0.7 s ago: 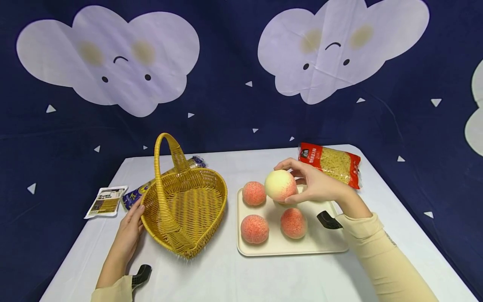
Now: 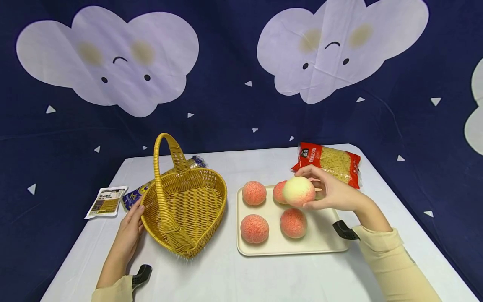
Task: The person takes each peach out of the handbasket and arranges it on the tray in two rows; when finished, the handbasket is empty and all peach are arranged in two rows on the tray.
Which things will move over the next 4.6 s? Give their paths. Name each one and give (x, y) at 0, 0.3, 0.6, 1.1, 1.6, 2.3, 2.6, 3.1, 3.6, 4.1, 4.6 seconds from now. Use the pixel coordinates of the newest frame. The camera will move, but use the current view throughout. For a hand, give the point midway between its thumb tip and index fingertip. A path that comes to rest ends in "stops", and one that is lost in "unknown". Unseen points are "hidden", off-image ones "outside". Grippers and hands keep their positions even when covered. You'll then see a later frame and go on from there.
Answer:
pale yellow and pink peach: (299, 192) (306, 196) (314, 197) (322, 202) (324, 209) (327, 214) (325, 216) (322, 218) (323, 218) (329, 218) (331, 218)
right hand: (300, 192) (305, 195) (314, 197) (323, 202) (324, 207) (327, 214) (326, 217) (324, 216) (323, 216) (328, 215) (328, 216)

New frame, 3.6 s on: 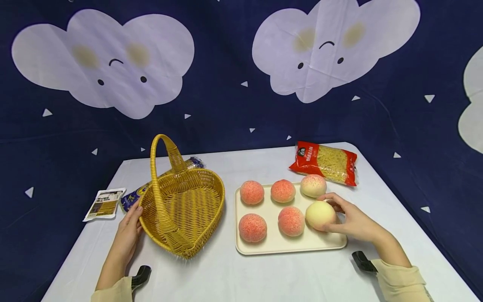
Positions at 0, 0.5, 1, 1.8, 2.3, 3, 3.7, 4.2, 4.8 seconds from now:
pale yellow and pink peach: (321, 216) (326, 216) (329, 216) (333, 219) (334, 221) (329, 219) (329, 220) (329, 219) (334, 222)
right hand: (320, 214) (325, 213) (325, 213) (325, 212) (329, 216) (326, 217) (326, 218) (325, 217) (329, 219)

